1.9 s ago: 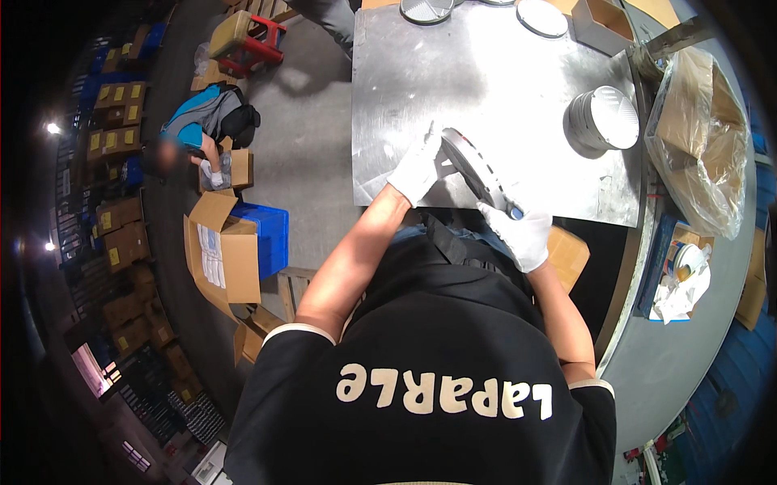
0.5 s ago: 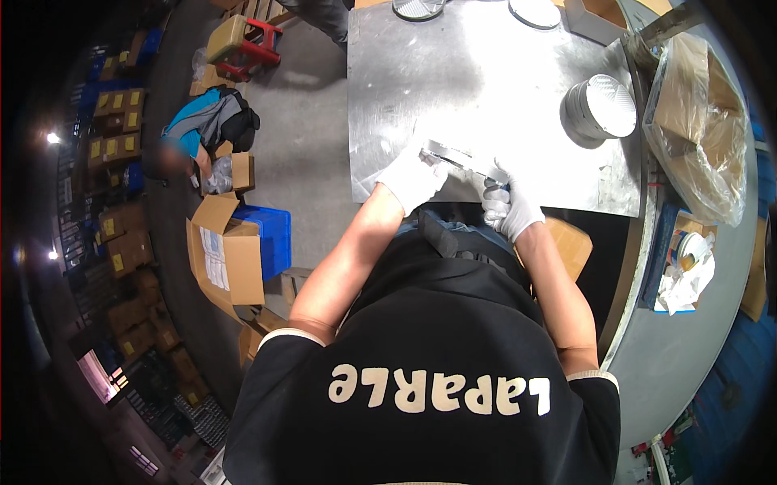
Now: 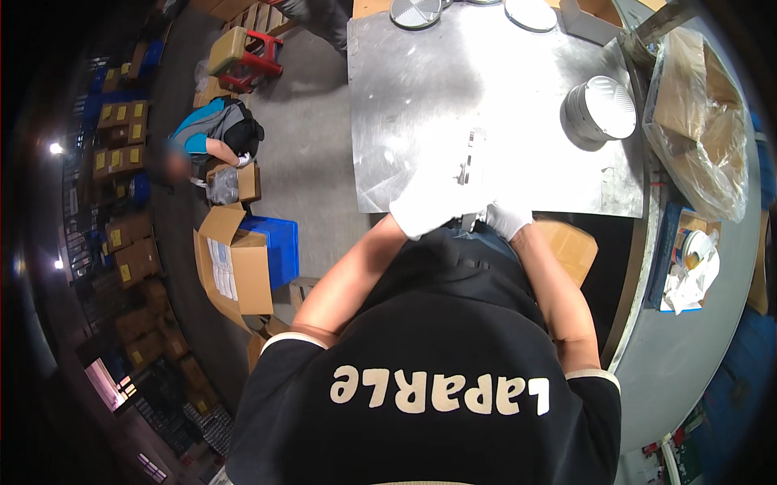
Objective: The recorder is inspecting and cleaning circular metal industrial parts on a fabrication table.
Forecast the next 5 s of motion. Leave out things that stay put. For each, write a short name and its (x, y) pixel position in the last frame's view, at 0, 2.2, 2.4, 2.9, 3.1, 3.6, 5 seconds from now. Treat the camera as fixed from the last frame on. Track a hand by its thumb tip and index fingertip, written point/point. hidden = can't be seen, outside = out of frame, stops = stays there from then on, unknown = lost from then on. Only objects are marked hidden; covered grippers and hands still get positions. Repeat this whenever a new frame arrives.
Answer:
round ribbed metal cover: (471, 176) (617, 108) stops
round ribbed metal cover: hidden (421, 13) (473, 56) (429, 144) (422, 145) (441, 137) (419, 126)
left hand: (489, 193)/(486, 160) (411, 196)/(418, 194) (404, 178)/(417, 172) (396, 109)/(431, 111) (377, 100)/(419, 97) (384, 91)/(430, 81) (389, 110)/(391, 125)
right hand: (482, 168)/(469, 163) (428, 18)/(431, 22) (481, 66)/(485, 70) (466, 172)/(457, 152) (461, 179)/(446, 157) (483, 172)/(472, 148) (460, 116)/(462, 129)

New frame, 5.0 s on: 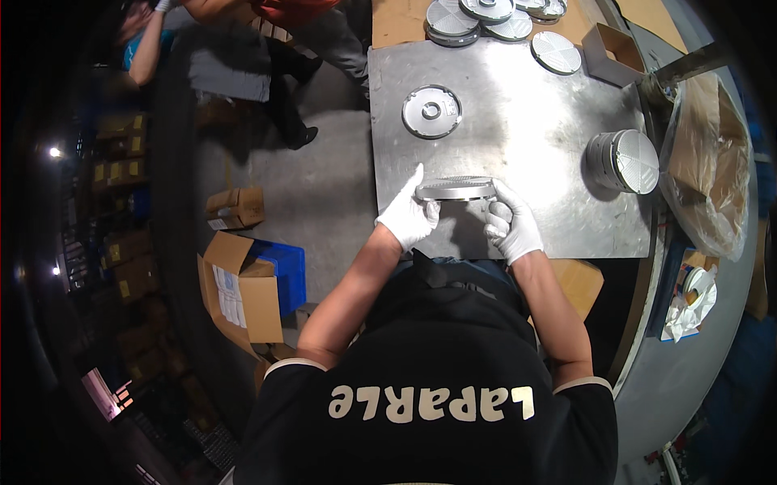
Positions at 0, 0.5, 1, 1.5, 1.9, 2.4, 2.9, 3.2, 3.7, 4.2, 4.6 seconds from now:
round ribbed metal cover: (458, 189) (472, 180) (482, 195) (490, 209) (497, 214) (486, 220) (477, 218) (480, 218) stops
small blue deburring tool: hidden hidden hidden hidden hidden (535, 233) (504, 205) (506, 208) (497, 200) (501, 202) (504, 195)
left hand: (425, 168)/(428, 185) (460, 187)/(457, 173) (454, 196)/(456, 183) (462, 203)/(466, 190) (475, 207)/(476, 193) (467, 205)/(470, 200) (469, 200)/(466, 194) (468, 201)/(464, 193) (470, 202)/(466, 192) (467, 197)/(465, 185) (466, 199)/(464, 184)
right hand: (499, 183)/(501, 196) (504, 197)/(509, 201) (515, 218)/(515, 219) (521, 237)/(525, 239) (520, 242)/(520, 244) (534, 241)/(532, 225) (495, 211)/(496, 205) (494, 209)/(498, 209) (494, 204)/(499, 204) stops

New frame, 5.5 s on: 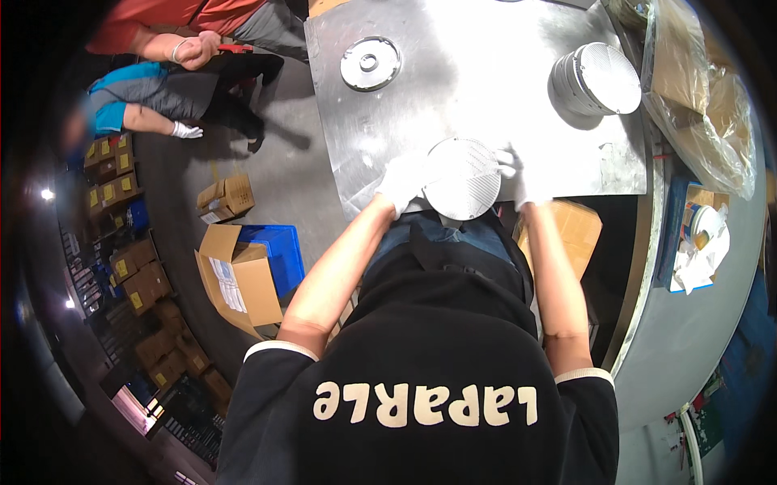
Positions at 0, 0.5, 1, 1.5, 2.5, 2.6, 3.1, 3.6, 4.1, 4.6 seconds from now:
round ribbed metal cover: (461, 178) (444, 162) (445, 164) (448, 162) (406, 178) (382, 186) (365, 201) (400, 180) (406, 174) (345, 129)
small blue deburring tool: (474, 149) (482, 158) (469, 161) (496, 160) hidden hidden hidden hidden hidden hidden
left hand: (433, 170)/(436, 166) (428, 156)/(433, 154) (426, 158)/(425, 148) (427, 151)/(426, 140) (416, 164)/(412, 137) (409, 168)/(403, 141) (385, 172)/(391, 145) (407, 172)/(417, 167) (397, 174)/(405, 169) (378, 135)/(376, 129)
right hand: (510, 150)/(497, 151) (477, 161)/(481, 160) (460, 164)/(469, 166) (494, 160)/(492, 161) (504, 153)/(495, 147) (481, 164)/(476, 143) (450, 197)/(456, 181) (473, 130)/(479, 148) (471, 145)/(484, 166) (445, 140)/(439, 146)

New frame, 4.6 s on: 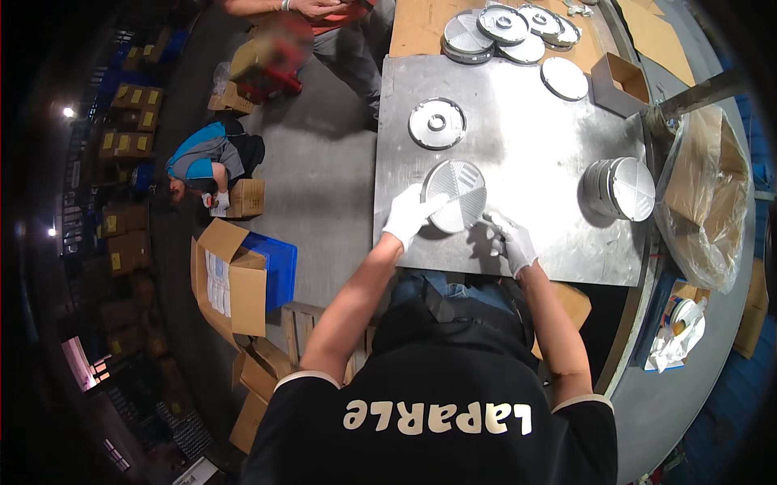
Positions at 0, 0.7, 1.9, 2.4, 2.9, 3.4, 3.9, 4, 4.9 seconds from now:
round ribbed metal cover: (454, 196) (439, 120) (439, 130) stops
round ribbed metal cover: (565, 78) (565, 78) (565, 78) (565, 78) (565, 74) (556, 81) (562, 84) (557, 89) (475, 187)
left hand: (441, 197)/(437, 189) (453, 143)/(453, 136) (452, 211)/(448, 208) (415, 229)/(413, 229) (407, 224)/(405, 224) (395, 242)/(392, 242) (420, 224)/(417, 222) (432, 217)/(428, 215) (454, 171)/(458, 164)
right hand: (494, 217)/(485, 220) (518, 237)/(509, 239) (573, 119)/(569, 117) (560, 83)/(579, 102) (560, 84)/(580, 95) (562, 72)/(563, 70) (572, 80)/(578, 74) (564, 91)/(574, 81) (507, 208)/(505, 204)

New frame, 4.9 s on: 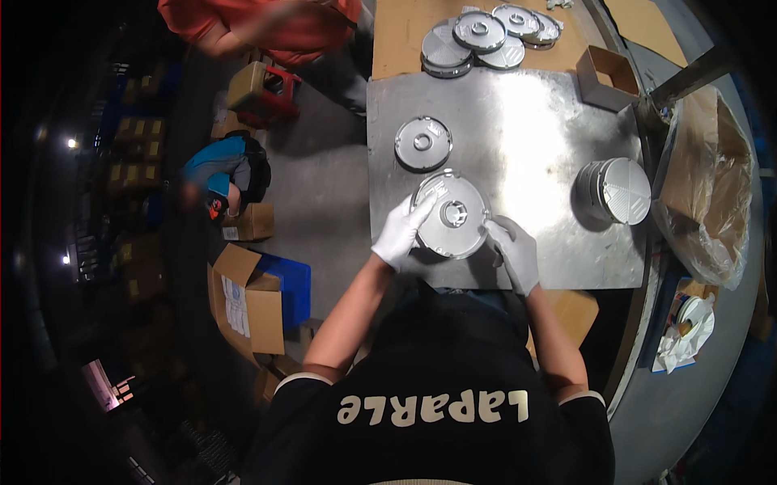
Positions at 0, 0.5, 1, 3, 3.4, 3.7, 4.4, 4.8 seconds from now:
round ribbed metal cover: (450, 215) (454, 232) (458, 275) (449, 303) (441, 309) (433, 314) (445, 292) (447, 284)
small blue deburring tool: hidden hidden hidden hidden hidden hidden (499, 260) (482, 256)
left hand: (431, 199)/(438, 189) (395, 186)/(431, 196) (411, 201)/(439, 208) (423, 259)/(429, 235) (429, 250)/(424, 226) (428, 223)/(438, 234) (448, 266)/(453, 251) (440, 267)/(449, 255)
right hand: (490, 228)/(490, 223) (484, 235)/(482, 235) (493, 265)/(490, 244) (489, 245)/(492, 263) (478, 256)/(477, 271) (473, 264)/(475, 280) (488, 267)/(489, 256) (483, 262)/(483, 251)

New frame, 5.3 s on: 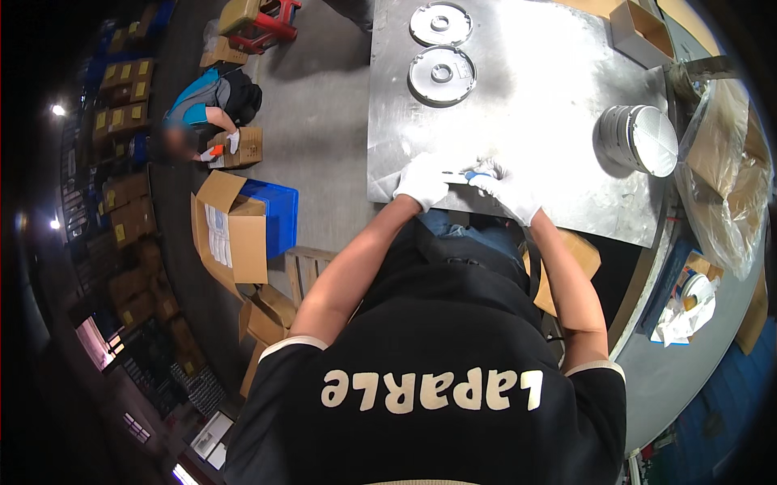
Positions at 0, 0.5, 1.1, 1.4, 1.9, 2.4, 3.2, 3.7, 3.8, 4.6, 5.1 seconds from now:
round ribbed metal cover: (456, 177) (453, 171) (457, 170) (465, 170) (467, 173) (474, 176) (467, 172) (470, 164) (471, 166) (453, 126) (438, 73)
small blue deburring tool: (472, 176) (460, 169) (468, 169) (498, 176) (507, 168) (515, 160) (524, 159) (534, 163) hidden hidden hidden
left hand: (442, 180)/(450, 173) (443, 175)/(451, 168) (442, 170)/(453, 159) (442, 173)/(450, 158) (452, 179)/(461, 165) (461, 184)/(474, 164) (452, 180)/(458, 164) (450, 182)/(449, 146) (451, 180)/(454, 142) (426, 122)/(430, 115) (444, 95)/(449, 86)
right hand: (474, 179)/(480, 180) (466, 171)/(472, 172) (469, 172)/(470, 163) (501, 176)/(501, 176) (498, 158)/(487, 150) (514, 168)/(511, 160) (516, 169)/(509, 159) (536, 171)/(528, 160) (526, 182)/(520, 167) (481, 144)/(480, 146) (482, 141)/(481, 144)

